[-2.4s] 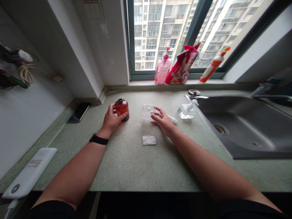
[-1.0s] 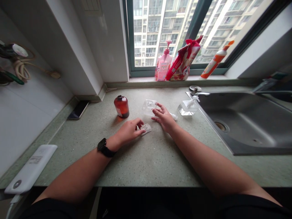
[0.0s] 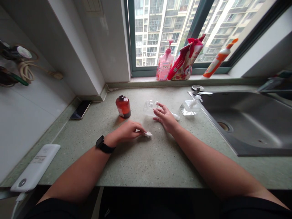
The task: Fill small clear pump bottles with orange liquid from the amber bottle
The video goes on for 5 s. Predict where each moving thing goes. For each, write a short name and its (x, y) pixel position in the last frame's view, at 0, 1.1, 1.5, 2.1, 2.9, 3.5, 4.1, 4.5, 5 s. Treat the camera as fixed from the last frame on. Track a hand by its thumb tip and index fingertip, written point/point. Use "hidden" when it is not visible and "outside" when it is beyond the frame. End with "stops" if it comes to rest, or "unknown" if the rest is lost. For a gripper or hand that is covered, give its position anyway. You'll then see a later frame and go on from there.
clear square bottle: (151, 108) (150, 109) (143, 116) (143, 117) (138, 116) (141, 120) stops
white pump head with tube: (175, 116) (175, 116) (175, 116) (173, 115) (160, 112) (153, 116) (151, 119) stops
folded white tissue: (148, 134) (142, 138) stops
left hand: (145, 133)/(147, 135) (143, 130)/(140, 128) (145, 124)/(138, 110) (145, 124)/(138, 111) (143, 122)/(138, 108) (146, 127)/(141, 108) (145, 128)/(141, 110) (147, 128)/(140, 110) (147, 129)/(139, 111)
right hand: (153, 111)/(156, 104) (152, 112)/(154, 104) (149, 120)/(145, 111) (175, 117)/(174, 110) (161, 115)/(161, 111) (153, 120)/(152, 114) (149, 121)/(149, 119) stops

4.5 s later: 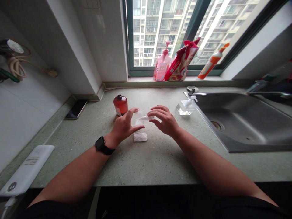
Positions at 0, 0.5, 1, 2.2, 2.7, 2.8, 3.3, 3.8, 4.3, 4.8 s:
clear square bottle: (138, 119) (139, 120) (139, 120) (138, 120) (139, 122) (139, 122) (138, 122) (139, 123) (117, 99) (95, 107)
white pump head with tube: (148, 118) (149, 118) (148, 118) (148, 119) (148, 121) (149, 121) (148, 120) (148, 122) (119, 92) (92, 101)
left hand: (145, 128)/(138, 110) (145, 129)/(137, 110) (146, 129)/(137, 110) (143, 129)/(138, 110) (144, 130)/(140, 111) (144, 131)/(141, 112) (144, 130)/(141, 112) (145, 131)/(142, 114) (123, 108)/(103, 89) (99, 107)/(88, 104)
right hand: (148, 120)/(146, 118) (147, 121)/(148, 118) (146, 120)/(149, 118) (145, 124)/(146, 119) (146, 122)/(148, 121) (146, 121)/(150, 122) (147, 124)/(147, 120) (146, 123)/(148, 125) (162, 106)/(157, 114) (158, 108)/(155, 116)

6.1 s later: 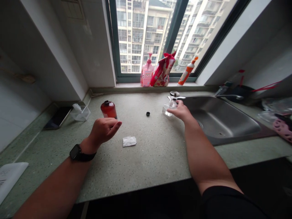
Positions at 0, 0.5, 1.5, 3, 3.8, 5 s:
clear square bottle: (169, 109) (142, 114) (130, 128) stops
white pump head with tube: (174, 102) (147, 103) (130, 118) (129, 120) (130, 120) (141, 115)
left hand: (120, 123)/(111, 132) (122, 121)/(120, 119) (129, 124)/(132, 121) (130, 132)/(126, 115) (130, 131)/(126, 114) (130, 133)/(128, 117)
right hand: (167, 111)/(175, 102) (143, 117)/(146, 106) (130, 134)/(130, 117) (131, 133)/(130, 122) (126, 127)/(127, 121) (136, 118)/(136, 114)

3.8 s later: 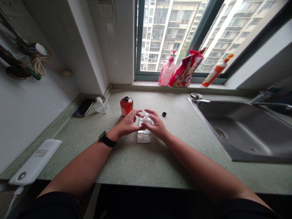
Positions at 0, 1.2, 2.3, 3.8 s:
white pump head with tube: (146, 117) (159, 114) (163, 115) (177, 116)
right hand: (142, 124)/(143, 119) (154, 117)/(154, 113) (159, 119)/(159, 114) (176, 118)/(175, 116)

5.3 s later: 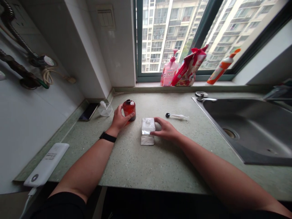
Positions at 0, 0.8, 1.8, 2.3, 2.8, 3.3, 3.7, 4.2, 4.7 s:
amber bottle: (130, 110) (138, 116) (138, 117) (139, 117) (140, 117) stops
clear square bottle: (148, 126) (161, 100) (157, 110) (158, 111) (159, 109) (159, 108) stops
left hand: (133, 113)/(126, 106) (142, 121)/(135, 109) (141, 124)/(137, 110) (142, 124)/(138, 111) (145, 124)/(138, 111) (146, 125)/(139, 111) stops
right hand: (150, 133)/(150, 122) (161, 109)/(163, 95) (157, 118)/(157, 105) (158, 118)/(156, 104) (161, 116)/(158, 102) (162, 114)/(157, 101) stops

